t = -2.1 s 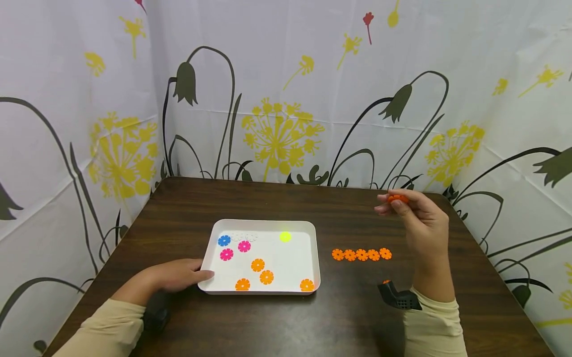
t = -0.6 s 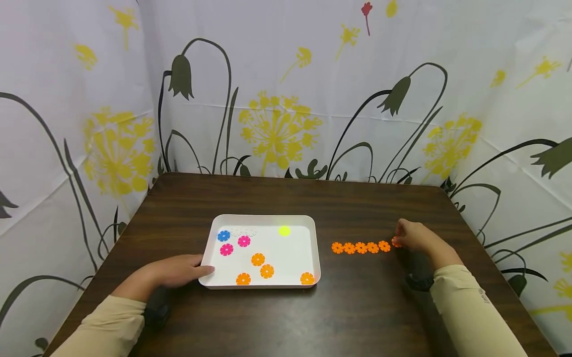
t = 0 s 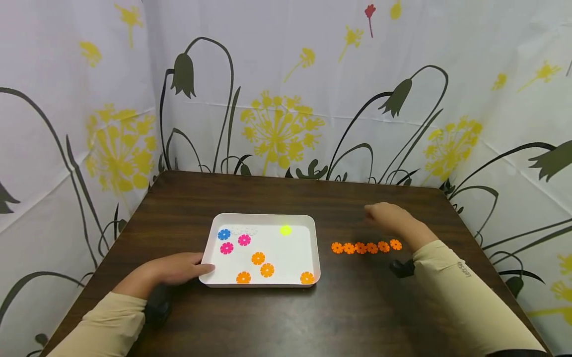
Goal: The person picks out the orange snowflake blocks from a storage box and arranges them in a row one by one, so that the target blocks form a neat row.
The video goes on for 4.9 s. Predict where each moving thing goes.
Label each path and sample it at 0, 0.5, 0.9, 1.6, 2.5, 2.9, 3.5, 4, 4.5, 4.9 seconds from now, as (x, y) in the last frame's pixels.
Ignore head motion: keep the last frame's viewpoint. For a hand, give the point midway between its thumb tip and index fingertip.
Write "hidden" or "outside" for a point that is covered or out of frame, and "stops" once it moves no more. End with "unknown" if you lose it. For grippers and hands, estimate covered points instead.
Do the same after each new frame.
orange snowflake block: (307, 278) (307, 278) (305, 279) (329, 207) (409, 194) (416, 195) (417, 193) (419, 196) (353, 234) (342, 263)
right hand: (354, 224) (292, 272) (292, 273) (314, 210) (390, 192) (397, 195) (398, 188) (400, 195) (341, 234) (329, 260)

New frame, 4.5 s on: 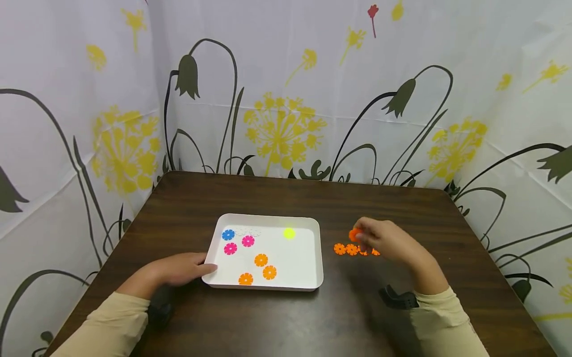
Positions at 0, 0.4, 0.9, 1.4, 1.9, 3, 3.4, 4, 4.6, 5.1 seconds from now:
orange snowflake block: (356, 235) (344, 264) (340, 263) hidden hidden (342, 264) stops
orange snowflake block: (261, 260) (261, 260) (261, 260) (261, 260) (258, 263) (344, 210) (368, 204) (382, 206) (387, 202) (397, 208)
right hand: (344, 234) (332, 261) (326, 253) (282, 226) (246, 262) (325, 212) (351, 206) (365, 207) (370, 202) (383, 208)

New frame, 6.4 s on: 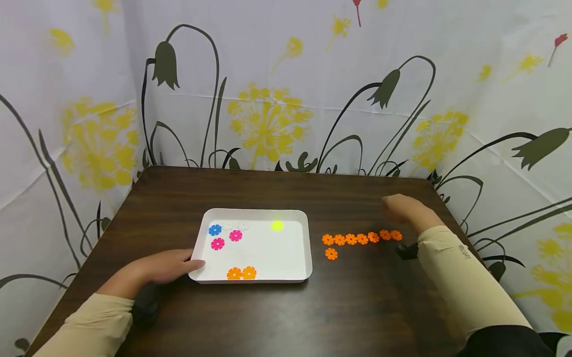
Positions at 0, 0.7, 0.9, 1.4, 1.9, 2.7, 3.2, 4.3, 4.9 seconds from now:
orange snowflake block: (249, 273) (249, 273) (249, 274) (257, 246) (306, 212) (360, 198) (384, 197) (342, 252) (341, 254)

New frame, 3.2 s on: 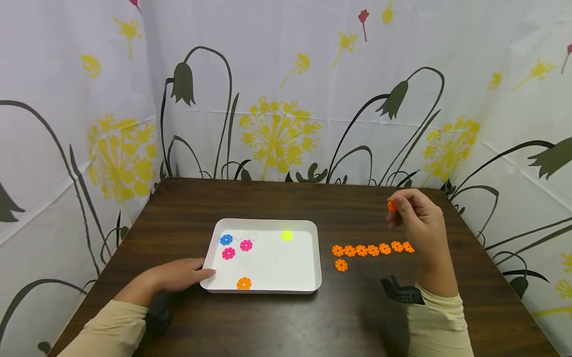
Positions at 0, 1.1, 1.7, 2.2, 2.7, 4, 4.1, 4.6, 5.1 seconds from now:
orange snowflake block: (391, 205) (352, 262) stops
orange snowflake block: (244, 284) (244, 284) (244, 284) (244, 284) (248, 285) (367, 206) (373, 207) (386, 206) (388, 204)
right hand: (378, 201) (338, 254) (316, 232) (246, 264) (237, 282) (347, 209) (352, 208) (365, 209) (369, 208)

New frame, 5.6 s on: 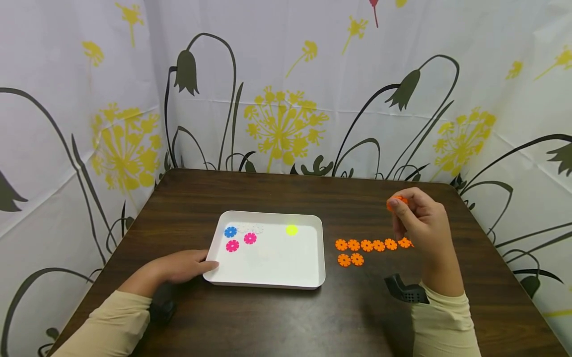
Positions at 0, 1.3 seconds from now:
orange snowflake block: (397, 203) (376, 237)
right hand: (378, 204) (364, 234)

